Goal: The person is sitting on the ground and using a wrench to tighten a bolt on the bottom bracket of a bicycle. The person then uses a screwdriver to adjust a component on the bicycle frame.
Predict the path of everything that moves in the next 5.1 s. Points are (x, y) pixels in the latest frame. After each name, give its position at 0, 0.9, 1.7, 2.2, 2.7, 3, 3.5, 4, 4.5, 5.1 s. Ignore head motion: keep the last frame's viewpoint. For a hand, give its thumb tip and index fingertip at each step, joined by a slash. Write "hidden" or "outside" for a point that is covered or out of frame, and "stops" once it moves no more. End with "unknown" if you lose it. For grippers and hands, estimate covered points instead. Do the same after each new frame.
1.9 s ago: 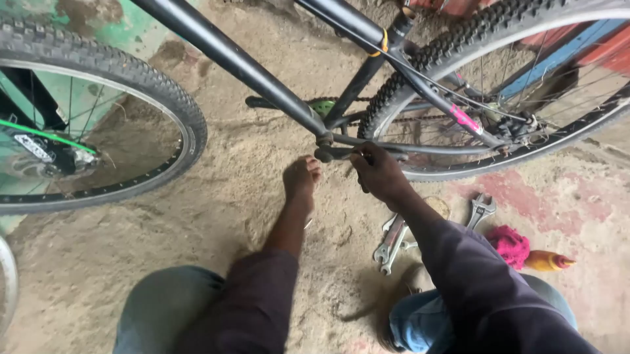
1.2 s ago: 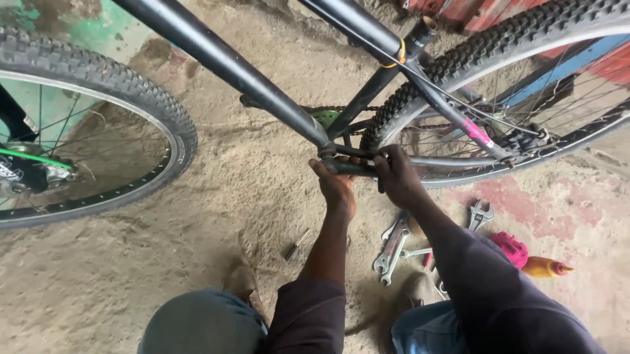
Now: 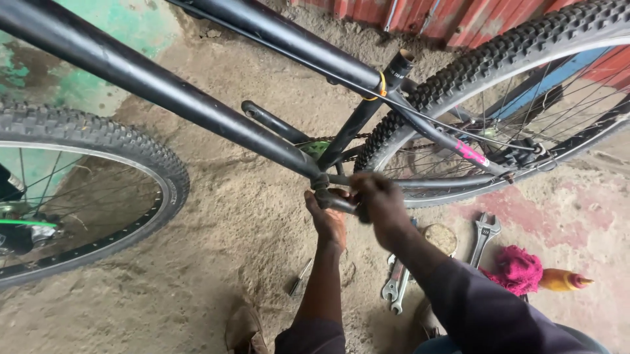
folding hex key multi-tool: (362, 205) (349, 227) (353, 222) (355, 219) (357, 220) (359, 219) (358, 216) (357, 223) (362, 214) (356, 215)
black bicycle crank arm: (337, 202) (324, 204) (326, 205) (327, 201) (327, 201) (328, 202) (327, 203) (328, 203) (328, 201) (321, 204)
left hand: (299, 191)/(333, 190) (303, 195)/(332, 190) (313, 192)/(336, 209) (313, 194)/(331, 207) (335, 206)/(326, 198) (329, 200)/(329, 203) (329, 201)/(335, 215) (323, 199)/(335, 214) (327, 198)/(335, 213) (331, 206)/(329, 210)
right hand: (360, 180)/(350, 183) (343, 199)/(338, 208) (351, 188)/(341, 200) (354, 186)/(343, 200) (350, 188)/(342, 199) (353, 192)/(344, 202) (347, 190)/(347, 203) (345, 195)/(344, 205) (344, 193)/(347, 202) (338, 187)/(345, 200)

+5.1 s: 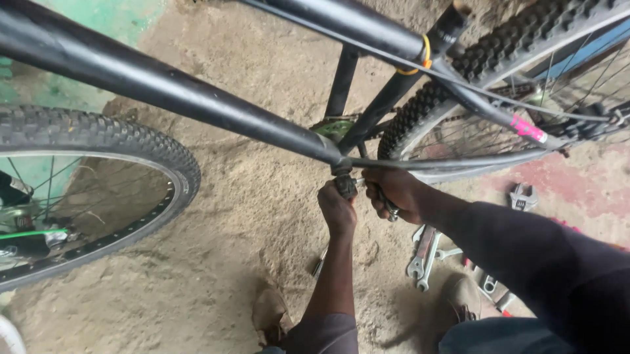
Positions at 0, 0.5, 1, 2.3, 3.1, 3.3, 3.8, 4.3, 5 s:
folding hex key multi-tool: (387, 203) (388, 186) (392, 186) (401, 206) (397, 206) (400, 206) (397, 195) (391, 204) (386, 185)
left hand: (354, 188)/(352, 192) (335, 181)/(348, 188) (339, 183)/(352, 191) (353, 183)/(363, 191) (342, 184)/(361, 194) (341, 183)/(362, 193) (334, 185)/(350, 192) (342, 183)/(355, 193) (339, 184)/(357, 193)
right hand: (364, 171)/(374, 187) (375, 169)/(377, 194) (381, 174)/(376, 190) (389, 197)/(384, 195) (381, 176)/(383, 189) (381, 178)/(384, 190) (372, 177)/(378, 189) (377, 179)/(377, 193) (376, 194)/(378, 203)

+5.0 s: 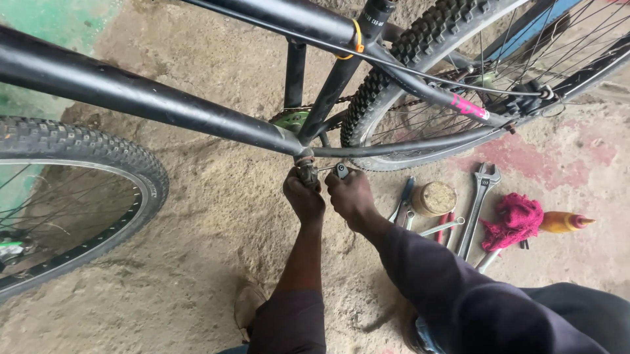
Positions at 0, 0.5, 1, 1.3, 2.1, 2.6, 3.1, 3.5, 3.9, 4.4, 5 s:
folding hex key multi-tool: (341, 173) (340, 174) (341, 175) (342, 175) (342, 175) (340, 174) (338, 174) (345, 177) (355, 207) (345, 193) (339, 198)
left hand: (295, 175)/(313, 183) (295, 175)/(314, 169) (294, 177)/(312, 171) (296, 177)/(311, 171) (317, 170)/(321, 172) (296, 174)/(313, 174) (294, 172)/(312, 175) (295, 174)/(310, 179) (308, 182)/(310, 188) (292, 181)/(305, 187) (295, 178)/(306, 188)
right hand: (332, 182)/(333, 191) (333, 180)/(329, 186) (333, 182)/(329, 186) (332, 181)/(329, 187) (329, 181)/(324, 177) (331, 171)/(326, 168) (332, 170)/(325, 169) (337, 170)/(332, 168) (350, 181)/(342, 187) (328, 169)/(330, 183) (323, 173)/(323, 182)

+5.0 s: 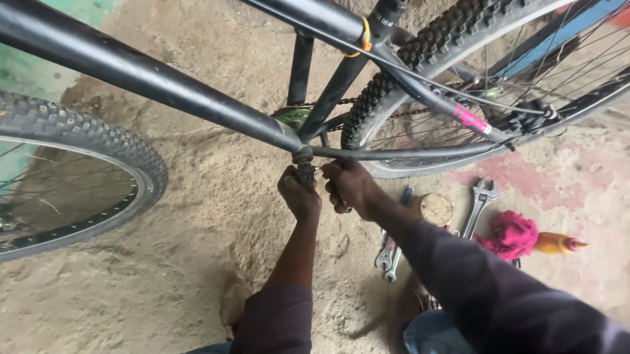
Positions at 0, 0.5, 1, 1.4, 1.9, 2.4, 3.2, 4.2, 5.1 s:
folding hex key multi-tool: (341, 195) (338, 189) (337, 173) (339, 171) (357, 206) (349, 192) (342, 191) (340, 174) (344, 198)
left hand: (297, 173)/(308, 184) (292, 176)/(309, 183) (294, 167)/(311, 170) (295, 170)/(312, 164) (302, 174)/(310, 183) (297, 175)/(308, 181) (293, 174)/(306, 182) (296, 166)/(312, 171) (302, 172)/(309, 182)
right hand: (326, 169)/(326, 177) (329, 179)/(328, 187) (326, 176)/(322, 179) (326, 172)/(318, 173) (357, 178)/(350, 182) (336, 161)/(332, 174) (324, 166)/(326, 176) (326, 177)/(347, 165) (342, 169)/(334, 179)

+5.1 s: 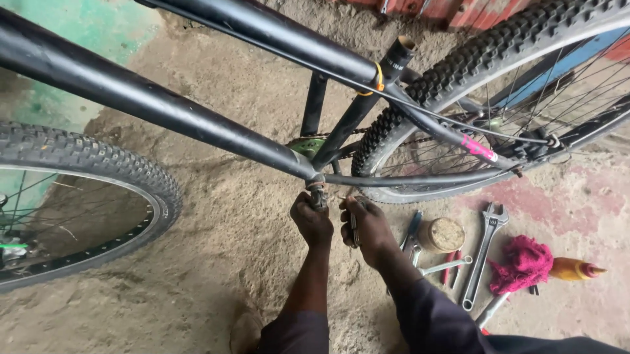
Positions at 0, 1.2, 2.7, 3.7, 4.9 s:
folding hex key multi-tool: (353, 226) (350, 214) (352, 219) (349, 199) (360, 211)
black bicycle crank arm: (318, 200) (314, 199) (318, 198) (318, 198) (313, 227)
left hand: (312, 200)/(319, 209) (305, 201)/(317, 209) (306, 200)/(320, 207) (317, 197)/(317, 209) (295, 220)/(290, 219)
right hand: (352, 198)/(344, 207) (338, 203)/(342, 214) (341, 189)/(338, 201) (335, 196)/(331, 195) (347, 204)/(353, 215)

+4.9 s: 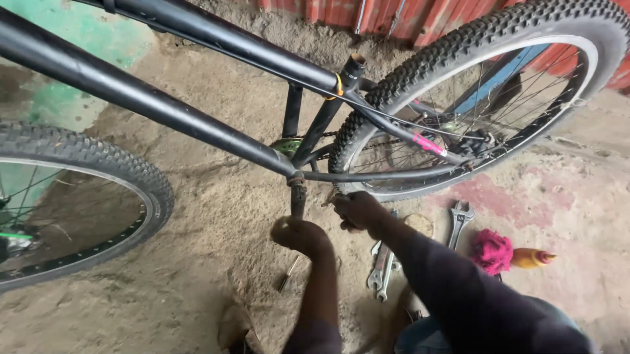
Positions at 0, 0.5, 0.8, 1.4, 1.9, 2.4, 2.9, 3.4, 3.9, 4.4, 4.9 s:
folding hex key multi-tool: (346, 208) (349, 218) (347, 209) (345, 198) (341, 202) (341, 206) (339, 201) (341, 203) (345, 194) stops
left hand: (289, 217)/(285, 217) (333, 195)/(346, 192) (330, 191)/(338, 185) (323, 190)/(337, 182) (325, 193)/(335, 196) (330, 193)/(333, 188) (328, 190)/(338, 186) (328, 189)/(339, 183) (322, 191)/(330, 186) (320, 190)/(326, 188) (321, 192)/(326, 192)
right hand: (334, 202)/(340, 213) (344, 206)/(342, 217) (335, 193)/(341, 206) (342, 196)/(344, 202) (335, 195)/(341, 198) (347, 224)/(350, 200) (344, 217)/(346, 194) (339, 218)/(345, 201) (334, 198)/(342, 201) (337, 185)/(356, 200) (353, 200)/(347, 188)

